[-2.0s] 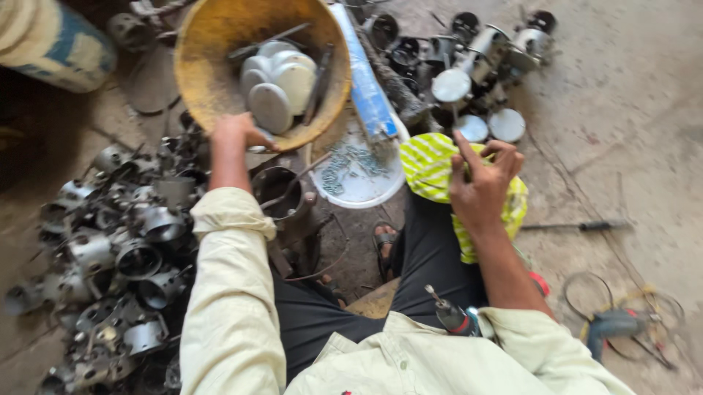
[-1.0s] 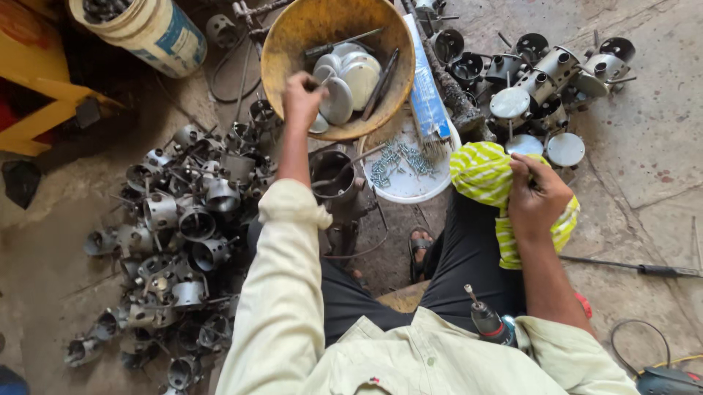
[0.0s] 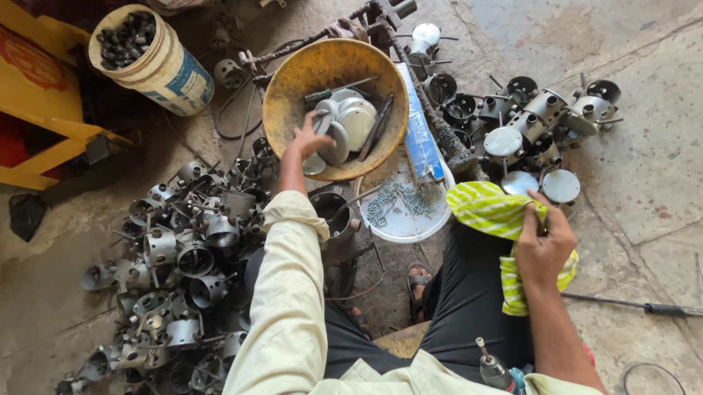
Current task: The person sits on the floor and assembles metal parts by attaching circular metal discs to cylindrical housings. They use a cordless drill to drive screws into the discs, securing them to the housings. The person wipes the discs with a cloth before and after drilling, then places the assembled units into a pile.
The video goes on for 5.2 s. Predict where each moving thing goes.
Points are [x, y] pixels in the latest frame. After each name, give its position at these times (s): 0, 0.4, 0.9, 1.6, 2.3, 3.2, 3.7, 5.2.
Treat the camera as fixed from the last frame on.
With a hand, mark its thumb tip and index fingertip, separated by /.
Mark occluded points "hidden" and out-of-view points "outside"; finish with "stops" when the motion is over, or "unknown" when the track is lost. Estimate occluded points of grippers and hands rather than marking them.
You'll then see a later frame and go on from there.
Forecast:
yellow-green striped cloth: [503, 225] [508, 212] [533, 216] [519, 220] [523, 227] [527, 233] [509, 234] [509, 234]
grey metal disc: [323, 126] [422, 157] [472, 197] [422, 202] [458, 204] [336, 224] [340, 220] [337, 215]
left hand: [335, 145]/[313, 105] [411, 168]/[420, 148] [460, 191]/[482, 178] [408, 180]/[411, 178] [440, 187]/[448, 178] [371, 244]/[357, 211] [365, 230]/[316, 203] [389, 254]/[366, 224]
right hand: [530, 208]/[531, 193] [527, 211]/[542, 188] [487, 201]/[497, 162] [484, 211]/[499, 192] [460, 234]/[463, 206] [536, 239]/[594, 218] [429, 271]/[428, 243] [473, 326]/[462, 312]

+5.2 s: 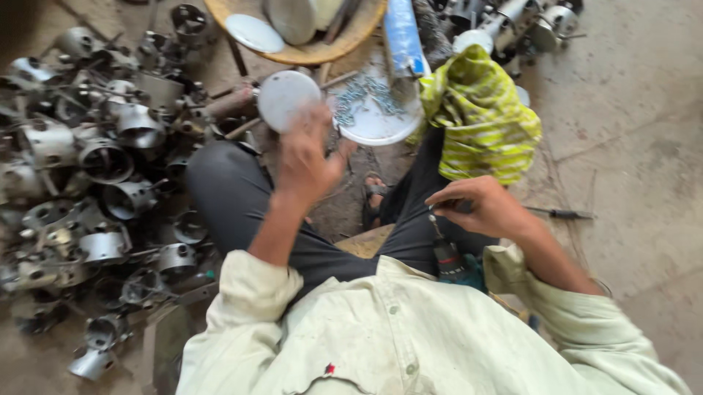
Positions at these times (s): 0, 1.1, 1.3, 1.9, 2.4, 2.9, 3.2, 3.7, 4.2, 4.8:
grey metal disc: [289, 101] [289, 101] [289, 101] [289, 101] [289, 101] [289, 101] [295, 101] [306, 120] stops
teal cordless drill: [458, 269] [458, 269] [464, 278] [469, 272] [470, 276] [494, 261] [456, 258] [398, 233] [340, 179] [334, 169]
cylindrical metal housing: [291, 114] [291, 114] [291, 114] [291, 114] [291, 114] [291, 114] [291, 114] [297, 134] stops
small silver screw: [431, 208] [438, 220] [437, 219] [433, 222] [428, 211] [494, 116] [407, 158] [341, 155] [294, 115] [293, 116]
left hand: [354, 148]/[329, 111] [435, 228]/[436, 217] [451, 252]/[451, 233] [462, 274]/[458, 237] [458, 272]/[444, 225] [373, 129]/[366, 112] [303, 110]/[263, 73] [315, 143]/[293, 88] stops
right hand: [438, 213]/[428, 201] [440, 217]/[434, 214] [442, 216]/[435, 212] [439, 226]/[429, 219] [494, 318]/[462, 226] [487, 231]/[463, 216] [418, 252]/[439, 201] [384, 239]/[394, 189] [342, 204]/[345, 144] [345, 185]/[344, 136]

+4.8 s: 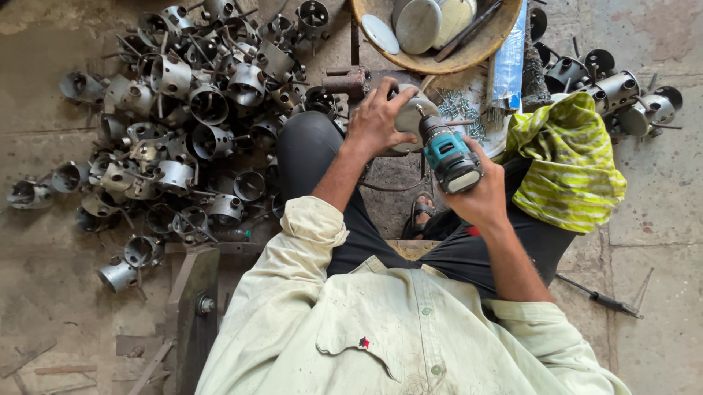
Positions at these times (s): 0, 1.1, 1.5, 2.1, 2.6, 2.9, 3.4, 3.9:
grey metal disc: [412, 118] [405, 97] [405, 100] [408, 100] [414, 107] [402, 101] stops
teal cordless drill: [450, 157] [424, 28] [427, 32] [436, 42] [446, 39] [541, 57] [585, 119] [560, 122]
small silver screw: [418, 106] [394, 78] [395, 81] [401, 84] hidden hidden hidden hidden
left hand: [413, 143]/[415, 89] [408, 113]/[395, 82] [411, 112]/[394, 77] [411, 113]/[402, 80] [415, 118]/[406, 88] [405, 115]/[382, 75] [465, 139]/[466, 139] [463, 125]/[472, 113]
right hand: [439, 181]/[456, 138] [440, 64]/[443, 52] [445, 65]/[447, 49] [453, 77]/[451, 60] [469, 77]/[471, 60] [516, 108]/[526, 53] [549, 133]/[550, 119] [523, 140]/[530, 128]

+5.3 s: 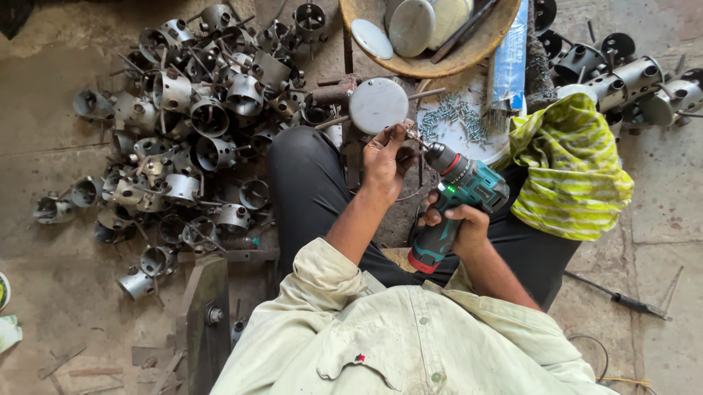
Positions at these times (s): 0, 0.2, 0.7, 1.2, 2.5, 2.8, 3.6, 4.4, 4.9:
grey metal disc: [379, 106] [379, 106] [379, 106] [375, 107] [386, 118] [387, 119] [388, 116] [379, 102] [378, 103]
teal cordless drill: [470, 187] [471, 187] [465, 197] [492, 180] [452, 190] [444, 177] [431, 151] [405, 76] [400, 82]
cylindrical metal housing: [379, 118] [379, 118] [379, 118] [376, 122] [385, 130] [386, 131] [387, 130] [380, 116] [383, 118]
small silver screw: [409, 132] [409, 134] [410, 137] [438, 117] [396, 141] [390, 148] hidden [382, 124] hidden
left hand: [401, 129]/[407, 128] [401, 130]/[407, 129] [405, 131]/[408, 132] [373, 129]/[353, 77] [376, 152]/[374, 85] [376, 151]/[376, 86] [378, 151]/[377, 84] [376, 132]/[369, 74] [379, 135]/[368, 72]
right hand: [454, 215]/[434, 199] [453, 214]/[433, 199] [440, 214]/[446, 183] [464, 204]/[458, 180] [437, 217]/[448, 179] [442, 207]/[442, 162] [445, 172]/[428, 132] [433, 106]/[431, 86] [425, 108]/[423, 98]

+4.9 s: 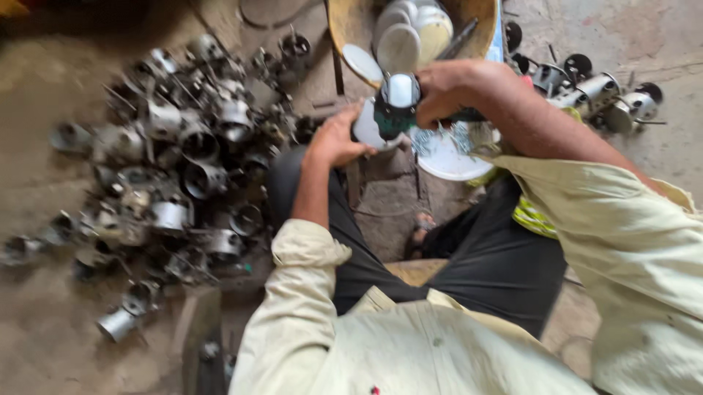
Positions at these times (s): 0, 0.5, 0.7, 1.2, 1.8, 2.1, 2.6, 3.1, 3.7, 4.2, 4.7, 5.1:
teal cordless drill: [399, 103] [398, 107] [398, 107] [395, 113] [397, 113] [398, 107] [417, 59] [418, 78] [412, 68] [390, 67] [393, 67] [387, 60]
right hand: [423, 127]/[420, 118] [427, 128]/[424, 118] [427, 129]/[422, 115] [426, 132]/[417, 115] [427, 133]/[418, 114] [426, 129]/[418, 114] [434, 93]/[423, 61] [428, 108]/[421, 86] [429, 98]/[425, 70] [412, 81]/[424, 63] [422, 74]/[430, 70] [418, 80]/[422, 68]

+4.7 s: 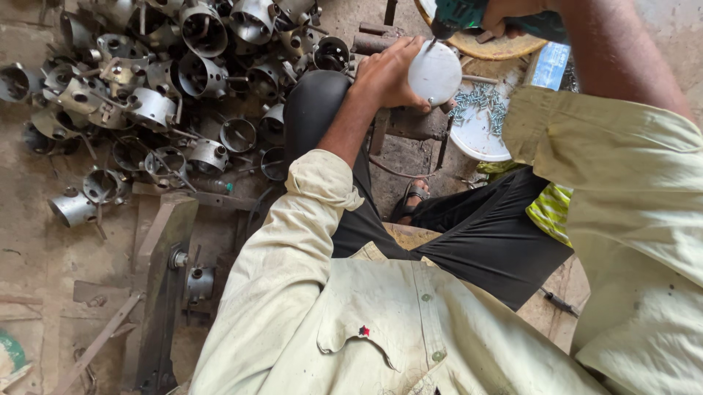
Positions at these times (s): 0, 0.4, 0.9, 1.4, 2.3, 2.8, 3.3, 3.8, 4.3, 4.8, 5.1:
grey metal disc: [435, 74] [435, 69] [434, 67] [435, 67] [429, 68] [429, 68] [427, 66] [429, 65] [428, 58] hidden hidden
teal cordless drill: [467, 13] [470, 1] [538, 103] [505, 123] [471, 59] [473, 60] [468, 62] [522, 34] [557, 277] [480, 308] [477, 308]
cylindrical metal housing: [431, 90] [430, 86] [431, 85] [432, 84] [429, 88] [429, 88] [426, 86] [425, 84] [441, 79] [446, 112] [467, 127]
left hand: [422, 116]/[416, 34] [424, 115]/[417, 32] [424, 107]/[414, 26] [424, 103]/[414, 28] [423, 107]/[413, 30] [421, 108]/[411, 30] [420, 108]/[409, 31] [417, 105]/[409, 29] [419, 82]/[407, 55] [395, 94]/[441, 104] [410, 103]/[464, 132]
right hand: [496, 33]/[504, 31] [495, 38]/[503, 25] [505, 137]/[526, 96] [486, 158]/[488, 127] [497, 97]/[494, 74] [499, 95]/[492, 76] [491, 96]/[486, 68] [524, 97]/[518, 47] [543, 301]/[546, 260] [497, 330]/[480, 272] [491, 336]/[480, 279]

